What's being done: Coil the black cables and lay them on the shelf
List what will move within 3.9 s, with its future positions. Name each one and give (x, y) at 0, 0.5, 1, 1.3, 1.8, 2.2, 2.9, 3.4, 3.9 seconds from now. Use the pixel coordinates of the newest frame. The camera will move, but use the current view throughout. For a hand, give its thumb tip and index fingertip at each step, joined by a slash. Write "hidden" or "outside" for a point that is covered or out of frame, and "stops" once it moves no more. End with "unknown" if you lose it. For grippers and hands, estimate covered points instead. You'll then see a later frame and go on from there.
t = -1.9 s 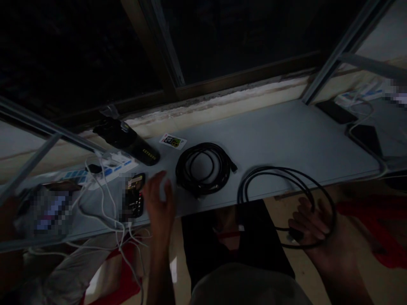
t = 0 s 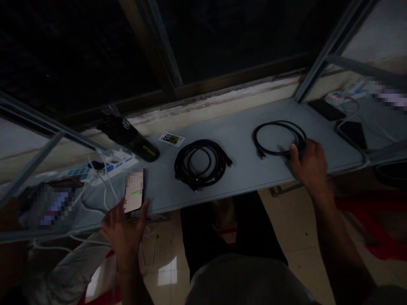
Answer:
black cable: (201, 164) (201, 164) (201, 164) (201, 164) (201, 164) (201, 164) (201, 163) (202, 151) (236, 180)
left hand: (145, 203)/(125, 198) (142, 207)/(129, 205) (142, 207)/(127, 205) (144, 208)/(127, 206) (152, 206)/(139, 203) (170, 189)/(166, 183) (193, 169)/(185, 175) (180, 159)/(176, 159) (246, 128)/(241, 117)
right hand: (291, 148)/(301, 141) (290, 148)/(299, 142) (289, 148)/(299, 142) (290, 148)/(299, 142) (290, 147)/(299, 141) (290, 147)/(298, 142) (290, 147)/(298, 142) (289, 148)/(299, 139) (253, 155)/(238, 126)

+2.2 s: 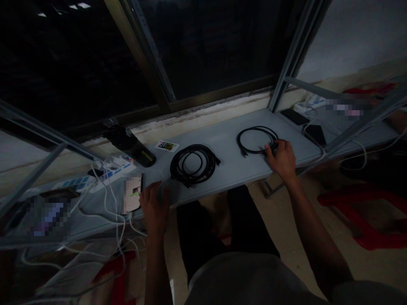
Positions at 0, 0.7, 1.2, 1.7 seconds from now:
black cable: (193, 164) (194, 164) (194, 153) (215, 162)
left hand: (166, 188)/(162, 183) (187, 170)/(180, 176) (175, 160)/(172, 160) (211, 123)/(213, 119)
right hand: (266, 146)/(273, 142) (266, 146)/(273, 142) (265, 147)/(273, 139) (206, 129)/(211, 124)

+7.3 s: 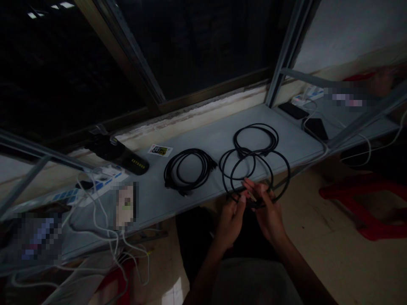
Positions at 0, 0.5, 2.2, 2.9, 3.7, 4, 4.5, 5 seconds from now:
black cable: (254, 175) (256, 187) (266, 170) (267, 136) stops
left hand: (245, 196)/(252, 195) (239, 195)/(236, 186) (243, 152)/(247, 146) (177, 182)/(176, 178) (135, 226)/(123, 225) (135, 226)/(123, 225) (133, 225)/(120, 224) (132, 223)/(118, 224)
right hand: (261, 186)/(254, 187) (278, 198)/(269, 211) unknown

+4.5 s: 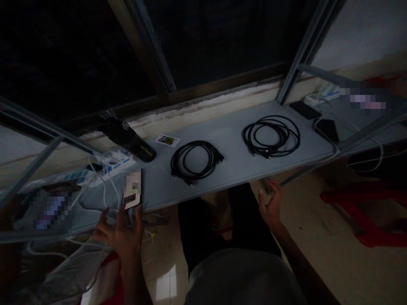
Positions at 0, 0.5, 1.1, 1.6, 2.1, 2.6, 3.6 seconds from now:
left hand: (140, 207)/(128, 205) (140, 205)/(126, 205) (179, 175)/(171, 169) (175, 170)/(171, 165) (176, 170)/(172, 163) (181, 170)/(175, 161) (170, 156)/(170, 145)
right hand: (260, 192)/(268, 183) (244, 211)/(244, 204) (244, 212)/(243, 206) (234, 203)/(231, 199) (218, 165)/(217, 156) (221, 164)/(218, 158) (207, 134)/(218, 145)

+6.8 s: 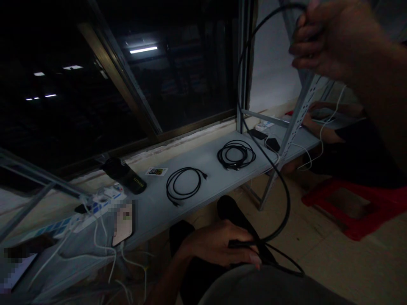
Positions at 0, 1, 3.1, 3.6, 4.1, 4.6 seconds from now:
black cable: (270, 165) (234, 184) hidden (237, 153) stops
left hand: (259, 269)/(254, 264) (222, 181)/(218, 175) (137, 238)/(126, 239) (137, 239)/(127, 240) (138, 231)/(123, 229) (137, 227)/(123, 225)

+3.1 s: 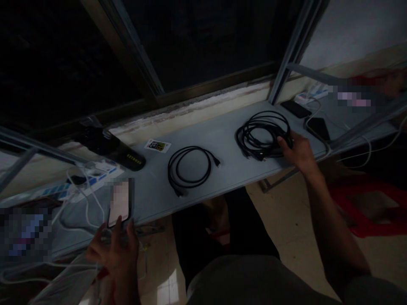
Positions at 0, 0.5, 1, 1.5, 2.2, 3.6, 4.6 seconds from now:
left hand: (132, 223)/(122, 219) (133, 224)/(123, 220) (133, 215)/(117, 210) (132, 212)/(117, 206) (134, 213)/(109, 210) (122, 235)/(123, 223) (127, 232)/(122, 221)

